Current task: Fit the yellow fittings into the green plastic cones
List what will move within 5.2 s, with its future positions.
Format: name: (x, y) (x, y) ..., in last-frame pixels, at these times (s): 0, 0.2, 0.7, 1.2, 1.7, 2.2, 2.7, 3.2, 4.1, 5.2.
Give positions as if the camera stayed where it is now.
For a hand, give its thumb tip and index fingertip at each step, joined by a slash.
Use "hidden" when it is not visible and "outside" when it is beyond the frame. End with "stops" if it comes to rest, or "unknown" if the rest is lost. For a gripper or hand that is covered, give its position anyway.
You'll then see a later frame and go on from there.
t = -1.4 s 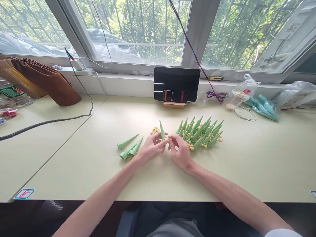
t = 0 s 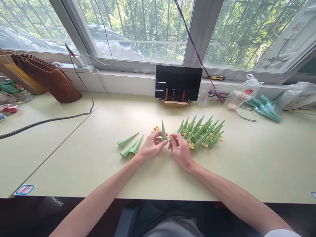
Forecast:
left hand: (169, 141)/(170, 136) (169, 141)/(169, 137) (169, 141)/(168, 138) (168, 141)/(167, 138) (168, 142)/(167, 139) (168, 143)/(168, 139) (167, 142)/(168, 139) (167, 142)/(168, 139) (167, 139)/(169, 138) (166, 135)/(164, 143)

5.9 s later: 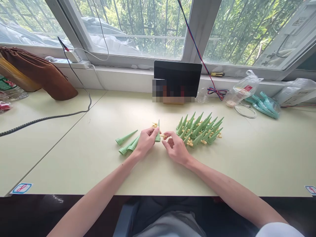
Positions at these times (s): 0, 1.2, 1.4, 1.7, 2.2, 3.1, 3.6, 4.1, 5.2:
green plastic cone: (158, 133) (161, 134) (163, 135) (164, 134) (164, 133) (167, 132) (166, 135) (165, 134) (164, 134)
left hand: (161, 127)/(160, 136) (164, 131)/(163, 138) (165, 133)/(164, 140) (164, 133)/(163, 141) (165, 132)/(164, 140) (169, 142)/(171, 131) (166, 146)/(170, 135) (166, 143)/(168, 133) (166, 142)/(168, 133)
right hand: (164, 141)/(163, 136) (166, 138)/(168, 145) (167, 138)/(172, 145) (167, 138)/(172, 146) (167, 138)/(171, 146) (169, 137)/(169, 143) (166, 139)/(167, 146) (167, 139)/(165, 142) (165, 139)/(165, 132)

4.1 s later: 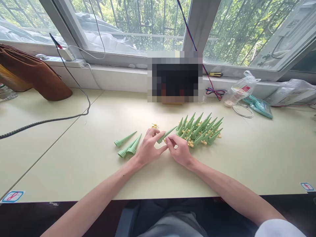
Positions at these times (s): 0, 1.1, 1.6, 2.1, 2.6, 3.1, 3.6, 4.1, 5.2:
right hand: (167, 140)/(165, 143) (166, 141)/(165, 133) (166, 141)/(165, 133) (168, 139)/(165, 134) (166, 141)/(166, 133) (166, 142)/(167, 133) (165, 141)/(168, 134) (165, 142)/(169, 140) (166, 139)/(166, 143)

